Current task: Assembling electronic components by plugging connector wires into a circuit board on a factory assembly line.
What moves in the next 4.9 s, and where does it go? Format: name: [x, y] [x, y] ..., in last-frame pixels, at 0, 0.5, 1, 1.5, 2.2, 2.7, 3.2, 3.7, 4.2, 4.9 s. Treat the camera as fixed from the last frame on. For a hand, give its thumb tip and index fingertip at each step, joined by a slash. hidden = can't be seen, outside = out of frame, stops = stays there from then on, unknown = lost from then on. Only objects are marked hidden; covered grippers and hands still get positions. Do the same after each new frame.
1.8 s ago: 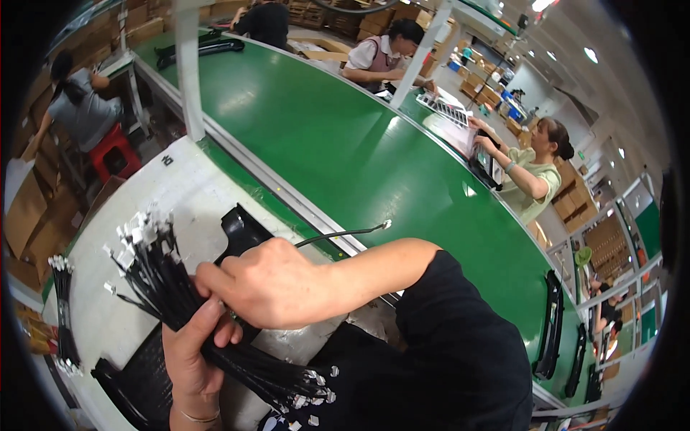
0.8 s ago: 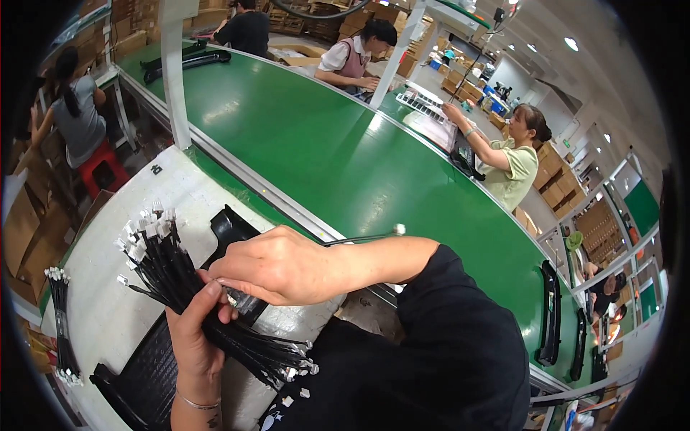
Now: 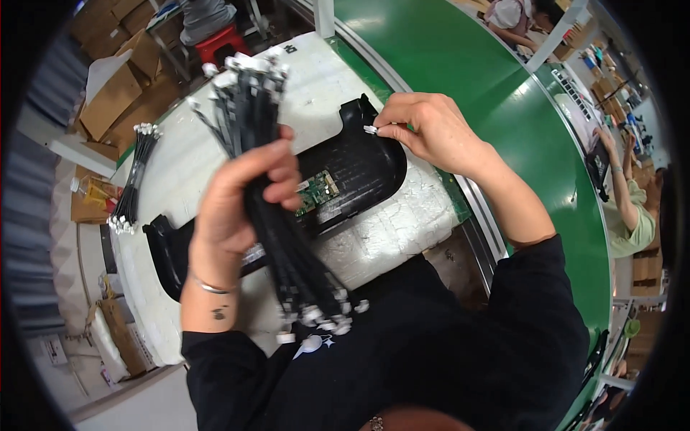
bundle of black connector wires: [264, 194] [241, 130] [270, 167] [229, 163] [233, 176] [235, 181] [240, 177] [258, 184] [276, 191] [281, 199]
black wire with white connectors: [415, 129] [385, 139] [390, 162] [409, 138] [408, 148] [408, 153] [388, 158] [529, 170] [572, 239] [572, 239]
black plastic housing with circuit board: [282, 205] [282, 205] [282, 205] [282, 205] [282, 205] [282, 205] [280, 198] [413, 113] [548, 146] [556, 168]
black plastic housing with circuit board: hidden hidden hidden hidden hidden hidden hidden [554, 42] [554, 42] [441, 20]
left hand: [277, 142]/[293, 131] [269, 145]/[250, 137] [309, 159]/[302, 142] [259, 161]/[253, 138] [264, 168]/[256, 143] [265, 170]/[257, 147] [262, 176]/[251, 151] unknown
right hand: [385, 130]/[386, 125] [355, 142]/[352, 140] [326, 169]/[326, 162] [363, 165]/[358, 164] [356, 181]/[357, 178] [358, 184]/[353, 181] [332, 213]/[329, 199] [467, 174]/[481, 170] [541, 113]/[565, 95] [394, 36]/[404, 34]

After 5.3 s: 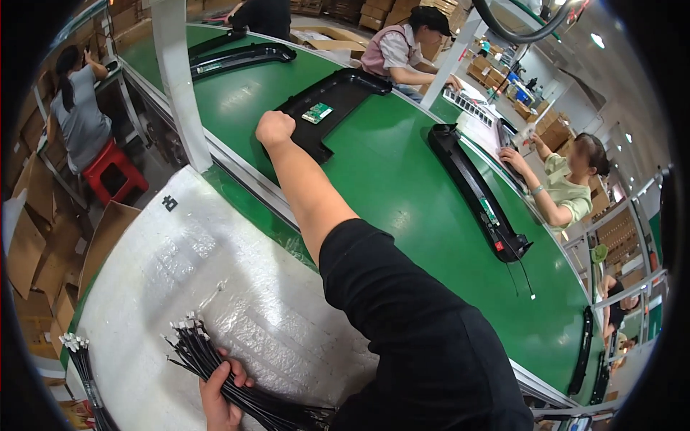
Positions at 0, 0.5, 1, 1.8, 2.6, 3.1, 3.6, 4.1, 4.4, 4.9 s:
bundle of black connector wires: [239, 390] [239, 386] outside outside outside [285, 415] [303, 416] [293, 428] outside [229, 389]
black plastic housing with circuit board: [326, 110] [400, 139] [315, 388] outside stops
black wire with white connectors: hidden hidden hidden hidden [470, 402] [543, 419] outside outside [445, 373] [403, 404]
left hand: [223, 364]/[222, 351] [205, 355]/[209, 348] outside [240, 416]/[244, 407] [204, 403]/[214, 398] [263, 376]/[261, 368] [293, 377]/[299, 373] [300, 401]/[295, 388] outside [249, 382]/[228, 355]
right hand: [257, 129]/[269, 127] [408, 200]/[423, 192] [369, 343]/[363, 328] [292, 363]/[289, 345] [282, 363]/[285, 362] [320, 382]/[321, 371] [325, 365]/[320, 365] [348, 351]/[348, 348] [347, 339]/[344, 333] [336, 341]/[339, 336]

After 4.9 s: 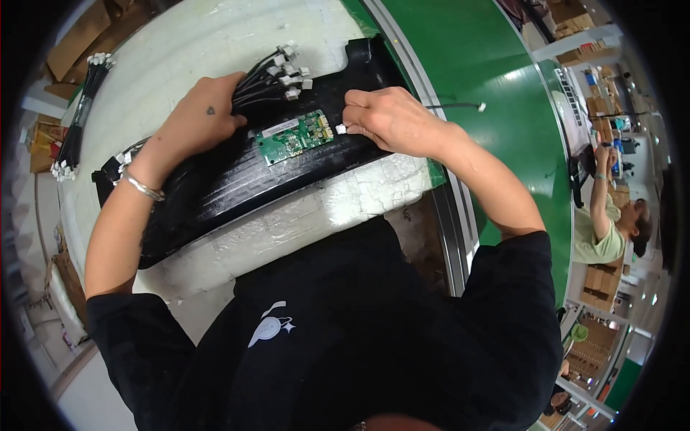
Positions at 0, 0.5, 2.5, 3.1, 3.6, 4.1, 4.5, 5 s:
bundle of black connector wires: [216, 113] [216, 119] [174, 115] [234, 103] [213, 70] [194, 39] [189, 62] [197, 103]
black wire with white connectors: [426, 108] [415, 106] [602, 161] stops
black wire with white connectors: hidden hidden hidden hidden hidden [310, 59] [303, 38] [312, 78]
left hand: [240, 116]/[243, 78] [241, 111]/[242, 84] [153, 64]/[165, 60] [217, 96]/[227, 78] [194, 67]/[201, 57] [172, 56]/[184, 60] [193, 46]/[204, 50] [198, 56]/[204, 58]
right hand: [356, 126]/[363, 120] [350, 133]/[358, 126] [499, 76]/[508, 71] [221, 63]/[231, 72] [216, 57]/[217, 61] outside [235, 55]/[241, 55] [239, 57]/[246, 54]

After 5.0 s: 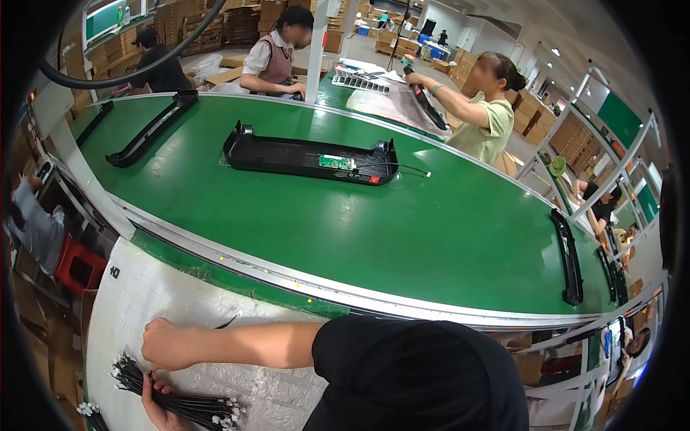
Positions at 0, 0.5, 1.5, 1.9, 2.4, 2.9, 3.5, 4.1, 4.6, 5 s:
bundle of black connector wires: [175, 401] [176, 396] [173, 393] [166, 389] [151, 379] [148, 375] [161, 390] [161, 377] outside [171, 419]
black wire with white connectors: [210, 332] [162, 315] [177, 320] [182, 320] [173, 316] [174, 317] [208, 192] [244, 160] [242, 250] [240, 259]
black plastic housing with circuit board: hidden [201, 142] [201, 142] [201, 142] [201, 142] [201, 142] [207, 147] [223, 141] [205, 377] [210, 397]
left hand: [141, 373]/[146, 371] [142, 369]/[147, 365] [144, 365]/[147, 364] [148, 379]/[149, 364] [143, 384]/[141, 365] [143, 384]/[142, 365] [141, 368]/[143, 356] [130, 355]/[133, 354] unknown
right hand: [164, 363]/[164, 357] [157, 366]/[157, 358] [163, 372]/[168, 362] [158, 356]/[158, 351] [157, 353]/[156, 351] [158, 354]/[157, 351] [165, 205]/[169, 193] [198, 209]/[204, 194] [268, 315]/[267, 307] [217, 326]/[214, 313]

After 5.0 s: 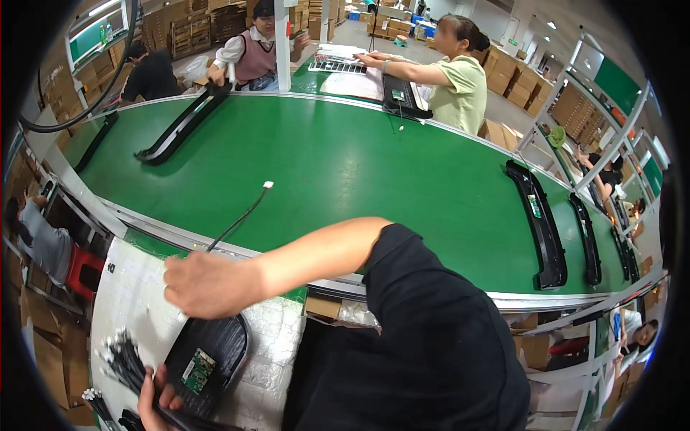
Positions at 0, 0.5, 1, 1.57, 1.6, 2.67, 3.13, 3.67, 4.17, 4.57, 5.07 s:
bundle of black connector wires: [156, 397] [186, 387] [188, 379] [199, 389] [199, 388] [181, 377] [183, 384] [188, 370] [193, 357] [182, 360] [169, 372]
black wire with white connectors: [213, 245] [218, 284] [198, 312] [201, 312] [200, 311] [236, 313] [236, 316] [337, 193] [335, 125] stops
black plastic housing with circuit board: [196, 377] [196, 377] [196, 377] [196, 377] [196, 377] [196, 377] [200, 389] [224, 224] [257, 135] stops
black wire with white connectors: hidden hidden hidden hidden hidden hidden hidden hidden hidden [166, 333] [171, 292]
left hand: [144, 374]/[149, 367] [175, 355]/[174, 350] [177, 345]/[175, 341] [190, 356]/[188, 353] [190, 355]/[187, 352] [189, 355]/[172, 349] [192, 367]/[175, 362] unknown
right hand: [196, 308]/[192, 296] [190, 341]/[190, 328] [195, 335]/[191, 325] [200, 347]/[195, 344] [200, 345]/[194, 343] [231, 348]/[228, 344] [245, 394]/[232, 380] [291, 250]/[299, 239] [161, 285]/[167, 280] [140, 326]/[147, 327] [126, 257]/[123, 262]

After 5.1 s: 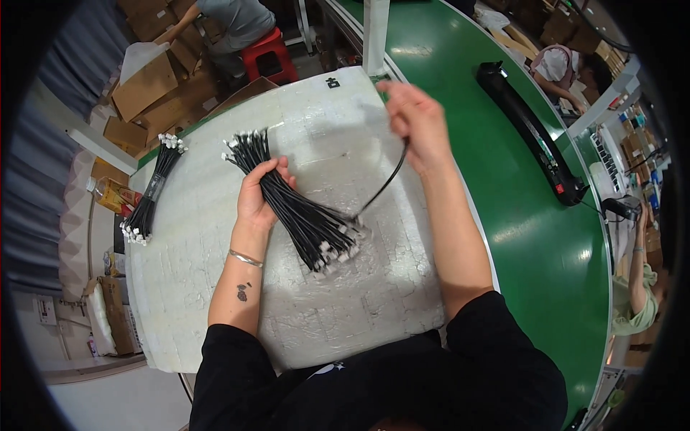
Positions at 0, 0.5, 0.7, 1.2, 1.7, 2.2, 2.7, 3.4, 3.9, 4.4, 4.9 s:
bundle of black connector wires: [289, 205] [287, 219] [289, 212] [282, 199] [277, 204] [280, 204] [270, 206] [275, 201] [286, 203] [280, 209] hidden
black wire with white connectors: [399, 167] [410, 164] [387, 189] [378, 178] [372, 174] [370, 175] [352, 174] [391, 165] [540, 95] [460, 93] [531, 118]
black plastic housing with circuit board: hidden hidden hidden [515, 67] [515, 67] [515, 67] [515, 67] [515, 67] [515, 67] [490, 76] [529, 92]
left hand: [268, 159]/[274, 157] [258, 166]/[263, 182] [269, 165]/[270, 176] [270, 161]/[272, 164] [266, 164]/[266, 166] [267, 164]/[266, 168] [259, 170]/[256, 175] [267, 163]/[267, 167] [271, 170]/[268, 179] [260, 180]/[268, 179] [254, 156]/[250, 173]
right hand: [394, 95]/[381, 93] [359, 141]/[355, 141] [335, 173]/[331, 167] [328, 175]/[326, 167] [322, 174]/[322, 168] [321, 172]/[322, 166] [305, 181]/[308, 177] [335, 163]/[339, 158] [529, 53]/[532, 53] [421, 68]/[427, 68] [472, 118]/[486, 111]

